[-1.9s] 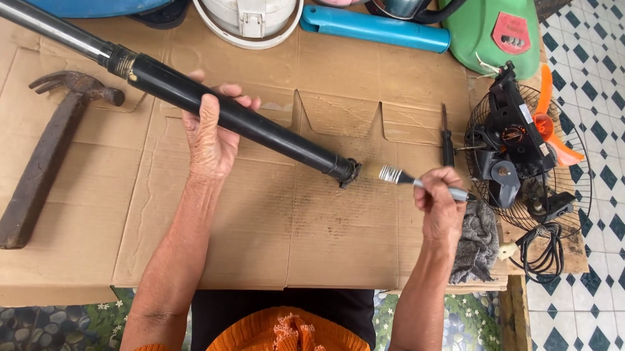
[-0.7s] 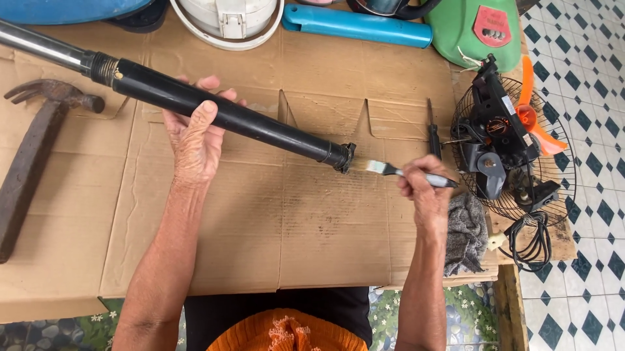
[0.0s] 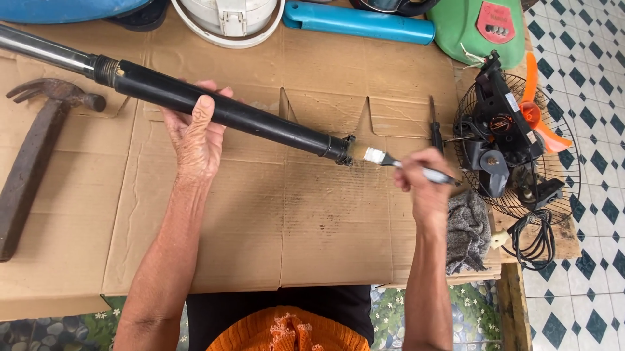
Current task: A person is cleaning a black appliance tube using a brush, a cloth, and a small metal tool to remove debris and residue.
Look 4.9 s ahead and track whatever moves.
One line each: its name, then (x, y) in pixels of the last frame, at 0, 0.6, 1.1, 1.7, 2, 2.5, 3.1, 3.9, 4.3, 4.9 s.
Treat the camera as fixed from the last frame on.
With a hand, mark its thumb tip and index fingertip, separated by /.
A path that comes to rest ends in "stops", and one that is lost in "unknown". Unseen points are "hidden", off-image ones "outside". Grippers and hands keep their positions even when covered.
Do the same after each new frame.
black tube with chrome end: (186, 98) (181, 97) (183, 92) (184, 91) (184, 91) (184, 91) (182, 87) (185, 80) (184, 87) (187, 82)
small paintbrush with grey handle: (402, 166) (400, 165) (403, 151) (403, 153) (414, 139) (406, 142) (382, 169) (390, 166) (378, 172) (382, 179)
left hand: (203, 97)/(177, 81) (205, 98)/(169, 77) (213, 110)/(170, 83) (211, 108)/(168, 81) (212, 110)/(166, 79) (212, 111)/(166, 80) (214, 100)/(167, 77) (213, 97)/(164, 78) (215, 94)/(164, 75) (144, 83)/(121, 77)
right hand: (408, 158)/(411, 161) (402, 158)/(403, 159) (405, 147)/(406, 148) (399, 151)/(401, 150) (416, 135)/(417, 138) (409, 136)/(411, 141) (381, 171)/(383, 173) (386, 166)/(385, 173) (375, 165)/(375, 172) (382, 178)/(383, 182)

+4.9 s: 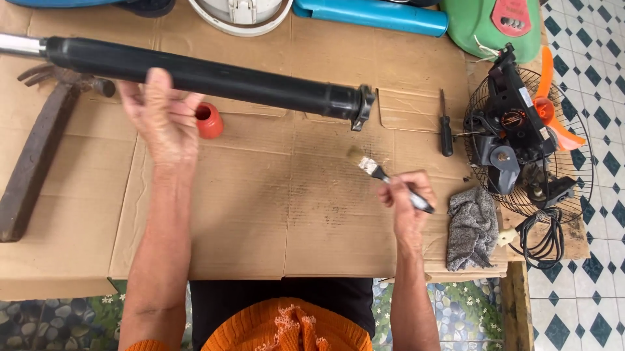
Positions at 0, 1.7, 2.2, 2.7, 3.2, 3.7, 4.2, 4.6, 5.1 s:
black tube with chrome end: (200, 76) (207, 104) (260, 172) (263, 163) (271, 163) (311, 171) (312, 168) (311, 164) (315, 157)
small paintbrush with grey handle: (390, 180) (414, 184) (417, 203) (269, 205) (332, 199) (330, 202) (317, 201) (399, 198) (417, 190)
left hand: (158, 76)/(137, 70) (268, 35)/(262, 21) (297, 179)/(306, 151) (213, 189)/(216, 148) (188, 184)/(204, 157) (222, 192)/(226, 152) (221, 192)/(225, 154) (238, 192)/(238, 153) (271, 181)/(280, 148)
right hand: (390, 179)/(391, 183) (431, 186)/(430, 191) (425, 203)/(425, 207) (267, 215)/(269, 208) (319, 200)/(322, 197) (314, 212)/(318, 208) (308, 211)/(310, 209) (384, 200)/(388, 198) (407, 190)/(408, 191)

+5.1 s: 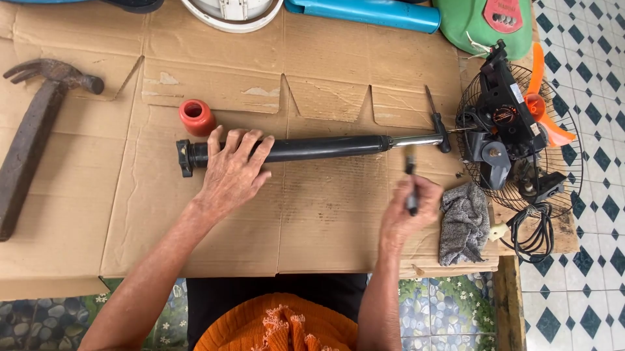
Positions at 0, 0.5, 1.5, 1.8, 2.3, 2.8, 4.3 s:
black tube with chrome end: (305, 148) (307, 142) (303, 147) (303, 147) (303, 147) (307, 138) (295, 131)
small paintbrush with grey handle: (411, 178) (352, 178) (328, 188) (330, 190) (371, 184) (345, 180) (363, 168)
red-orange plastic collar: (196, 117) (196, 117) (227, 104) (237, 99) (232, 86) (249, 108) (249, 108)
left hand: (263, 174)/(270, 140) (266, 147)/(276, 130) (222, 120)/(211, 96) (238, 105)/(238, 84) (273, 110)/(263, 90) (272, 149)/(268, 120) (255, 140)/(254, 112)
right hand: (401, 179)/(401, 180) (341, 184)/(345, 182) (327, 186)/(326, 190) (330, 189)/(330, 191) (370, 183)/(370, 186) (343, 183)/(345, 181) (359, 163)/(357, 161)

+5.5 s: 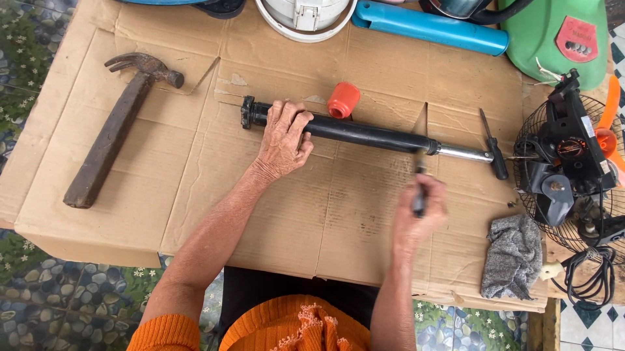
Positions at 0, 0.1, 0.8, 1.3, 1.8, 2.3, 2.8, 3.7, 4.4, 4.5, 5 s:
small paintbrush with grey handle: (420, 182) (365, 181) (406, 180) (353, 172) (335, 179) (376, 172) (433, 189) (365, 169) (353, 158) (321, 151) (366, 151)
left hand: (308, 131)/(311, 118) (306, 134)/(311, 118) (318, 135)/(311, 114) (307, 138)/(308, 110) (306, 136)/(307, 109) (309, 129)/(307, 111) (318, 139)/(307, 113) (310, 125)/(309, 107) (306, 143)/(305, 102) (305, 144)/(303, 98) (279, 113)/(276, 82)
right hand: (411, 184)/(412, 177) (366, 183)/(365, 176) (399, 182)/(400, 177) (351, 178)/(352, 170) (339, 183)/(338, 176) (371, 177)/(370, 169) (423, 186)/(427, 179) (360, 174)/(360, 166) (348, 165)/(347, 155) (322, 159)/(324, 150) (363, 154)/(368, 146)

